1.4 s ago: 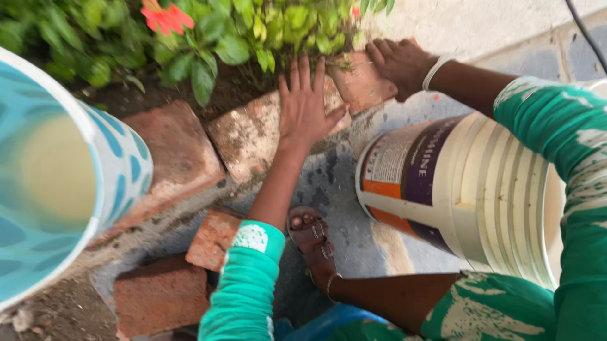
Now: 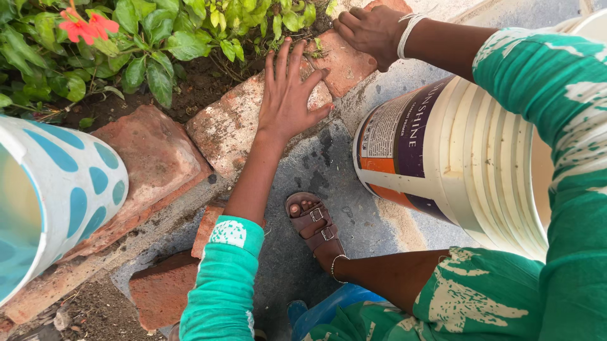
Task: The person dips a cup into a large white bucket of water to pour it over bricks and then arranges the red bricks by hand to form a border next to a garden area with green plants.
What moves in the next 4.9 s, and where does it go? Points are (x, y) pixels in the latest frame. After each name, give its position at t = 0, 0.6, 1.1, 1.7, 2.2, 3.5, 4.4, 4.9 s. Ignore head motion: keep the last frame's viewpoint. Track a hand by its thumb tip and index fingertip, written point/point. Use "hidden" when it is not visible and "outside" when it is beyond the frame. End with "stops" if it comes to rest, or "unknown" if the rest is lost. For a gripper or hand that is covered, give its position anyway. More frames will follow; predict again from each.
white-speckled brick: (249, 119) (249, 119) (249, 119) (249, 119) (249, 119) (257, 117) (257, 118) (262, 123)
left hand: (331, 108)/(324, 73) (326, 109)/(319, 58) (329, 108)/(308, 42) (324, 113)/(295, 42) (328, 111)/(298, 48) (275, 147)/(237, 83) (260, 160)/(242, 88) (262, 163)/(246, 95)
right hand: (383, 64)/(339, 19) (384, 73)/(330, 11) (381, 71)/(333, 10) (373, 84)/(333, 24) (372, 82)/(330, 24) (375, 83)/(331, 21) (375, 78)/(331, 20) (378, 76)/(332, 20)

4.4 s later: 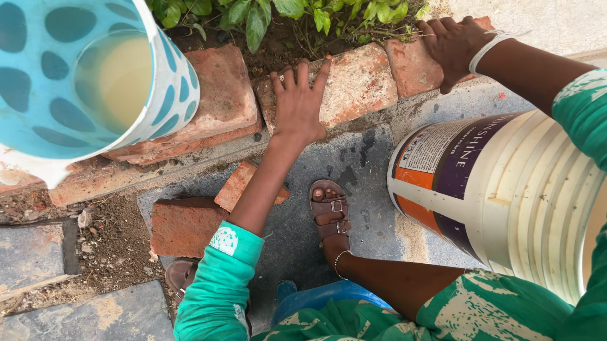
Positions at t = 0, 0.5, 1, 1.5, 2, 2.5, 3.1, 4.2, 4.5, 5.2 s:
long smooth red brick: (436, 57) (436, 58) (440, 56) (437, 51) (433, 57) (429, 51) (388, 75) (391, 68) (402, 64) (401, 68)
white-speckled brick: (328, 91) (330, 98) (338, 108) (333, 118) (324, 152) (327, 183) (328, 182) (320, 187) stops
small broken orange brick piece: (243, 188) (243, 188) (243, 188) (243, 188) (243, 188) (243, 188) (243, 188) (262, 194) (264, 202) (257, 229)
left hand: (314, 133)/(325, 58) (315, 136)/(326, 66) (330, 151)/(326, 79) (327, 161)/(328, 98) (329, 201)/(304, 135) (351, 222)/(336, 167) (339, 219)/(349, 163) (259, 222)/(261, 167) (263, 233)/(260, 176) (273, 251)/(248, 197)
right hand: (446, 94)/(425, 23) (450, 92)/(426, 24) (454, 90)/(428, 28) (451, 87)/(433, 21) (451, 90)/(434, 27) (446, 86)/(423, 21) (402, 105)/(390, 50) (405, 101)/(388, 39) (415, 98)/(395, 38) (412, 99)/(396, 43)

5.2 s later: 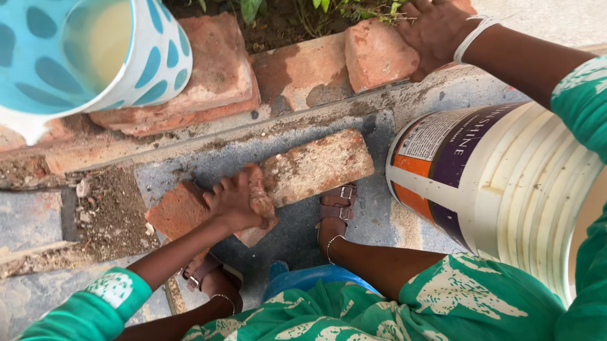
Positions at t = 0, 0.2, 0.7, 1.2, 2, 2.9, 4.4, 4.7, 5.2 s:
long smooth red brick: (406, 47) (407, 44) (404, 41) (402, 45) (374, 60) (385, 61) (383, 55) (380, 49) (385, 56)
small broken orange brick piece: (252, 204) (264, 191) (315, 62) (296, 60) (275, 63) (278, 61) (285, 66) stops
left hand: (268, 227)/(246, 174) (274, 228)/(261, 166) (329, 112)/(326, 31) (310, 105)/(311, 14) (335, 114)/(323, 24) (346, 101)/(331, 25) (282, 99)/(288, 30) (279, 90)/(291, 27) (307, 109)/(301, 30)
right hand: (415, 80)/(401, 21) (416, 79)/(403, 19) (412, 77)/(399, 17) (409, 81)/(398, 19) (379, 95)/(384, 53) (421, 86)/(397, 31) (427, 86)/(408, 8) (427, 81)/(409, 5) (430, 86)/(411, 15)

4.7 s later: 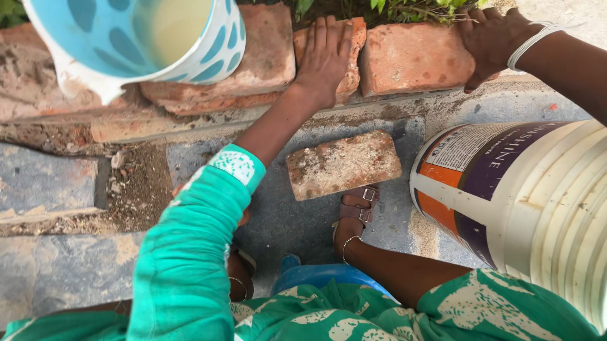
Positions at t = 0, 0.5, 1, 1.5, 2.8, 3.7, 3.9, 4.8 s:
long smooth red brick: (427, 57) (433, 64) (436, 63) (425, 74) (424, 59) (439, 62) (439, 53) (467, 53)
small broken orange brick piece: (330, 59) (332, 62) (334, 59) (328, 114) (344, 146) stops
dark red half brick: (180, 192) (180, 192) (180, 192) (180, 192) (180, 192) (283, 220) (407, 178) (414, 50)
left hand: (323, 85)/(345, 24) (348, 107)/(356, 28) (374, 91)/(358, 17) (351, 155)/(353, 75) (251, 198)/(250, 146) (256, 253)/(259, 171) (325, 234)/(327, 123) (370, 112)/(399, 10)
right hand: (471, 94)/(464, 16) (473, 99)/(464, 25) (475, 96)/(465, 29) (456, 107)/(448, 43) (337, 267)/(317, 218) (477, 93)/(462, 19) (483, 85)/(470, 12) (501, 82)/(487, 12)

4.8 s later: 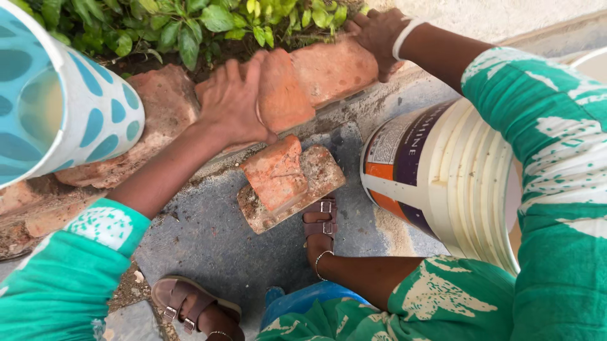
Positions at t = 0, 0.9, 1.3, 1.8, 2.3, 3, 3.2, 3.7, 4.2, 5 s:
small broken orange brick piece: (276, 173) (276, 173) (276, 173) (276, 173) (276, 173) (276, 173) (274, 165) (274, 159) (275, 180) (208, 242)
dark red half brick: (261, 93) (253, 100) (247, 101) (244, 106) (252, 104) (257, 109) stops
left hand: (270, 145)/(260, 53) (270, 138)/(277, 49) (289, 137)/(285, 49) (295, 134)/(287, 55) (299, 125)/(265, 64) (299, 144)/(265, 95) (310, 199)/(276, 161) (306, 179)/(249, 158) (294, 193)/(235, 164) (238, 251)/(193, 210)
right hand: (387, 80)/(351, 27) (397, 73)/(370, 26) (390, 79)/(358, 31) (392, 80)/(353, 27) (364, 94)/(341, 34) (355, 92)/(346, 53) (335, 114)/(331, 108) (337, 185)/(334, 158) (323, 200)/(295, 163) (323, 211)/(285, 170)

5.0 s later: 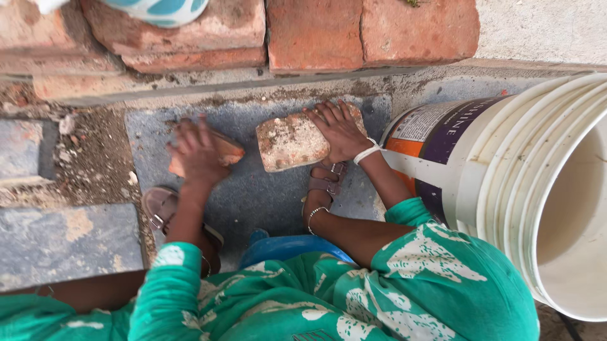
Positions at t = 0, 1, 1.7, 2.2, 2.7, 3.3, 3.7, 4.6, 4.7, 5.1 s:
white-speckled brick: (309, 137) (328, 149) (362, 30) (356, 14) (355, 12) (365, 2) (434, 14) (419, 17) stops
small broken orange brick piece: (209, 153) (216, 151) (216, 151) (216, 151) (216, 151) (216, 151) (216, 151) (216, 151) (206, 136) (225, 146)
left hand: (235, 174)/(204, 117) (300, 192)/(298, 113) (310, 74)/outside (319, 60)/outside (305, 63)/outside (301, 61)/outside (367, 55)/outside (247, 190)/(268, 144) (213, 180)/(239, 137) (226, 180)/(230, 124)
right hand: (327, 162)/(305, 108) (390, 116)/(364, 108) (418, 18)/outside (425, 4)/outside (442, 7)/outside outside (549, 16)/outside (502, 4)/outside outside outside

